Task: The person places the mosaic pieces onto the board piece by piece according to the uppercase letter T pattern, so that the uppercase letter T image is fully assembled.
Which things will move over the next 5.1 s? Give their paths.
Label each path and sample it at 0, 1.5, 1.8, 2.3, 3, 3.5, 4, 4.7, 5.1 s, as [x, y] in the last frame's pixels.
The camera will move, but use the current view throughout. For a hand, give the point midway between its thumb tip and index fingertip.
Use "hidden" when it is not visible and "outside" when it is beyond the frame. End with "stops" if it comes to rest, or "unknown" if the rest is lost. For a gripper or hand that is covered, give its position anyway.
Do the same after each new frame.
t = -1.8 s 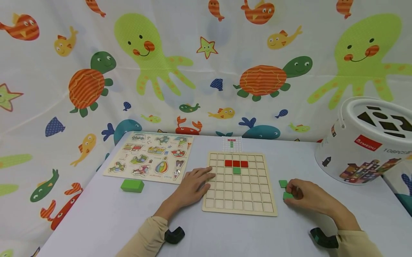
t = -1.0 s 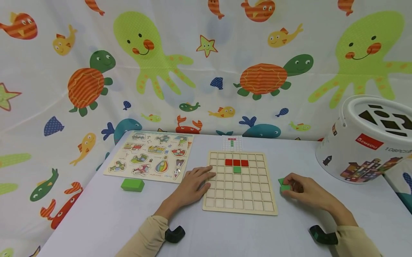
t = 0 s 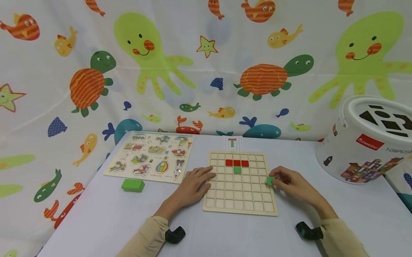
small green square mosaic tile: [270, 181] [246, 178] [241, 177] [239, 177] stops
right hand: [267, 180] [243, 175] [240, 174] [237, 175] [237, 175] [237, 176] [258, 173] [274, 174] [276, 177]

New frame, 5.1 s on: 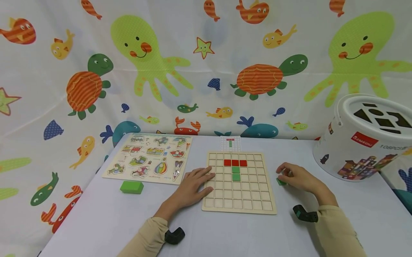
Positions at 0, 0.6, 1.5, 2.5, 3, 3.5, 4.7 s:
small green square mosaic tile: [281, 181] [281, 182] [280, 179] [267, 176] [260, 177] [255, 178] [242, 182]
right hand: [274, 176] [277, 179] [276, 179] [264, 172] [257, 175] [253, 177] [240, 181]

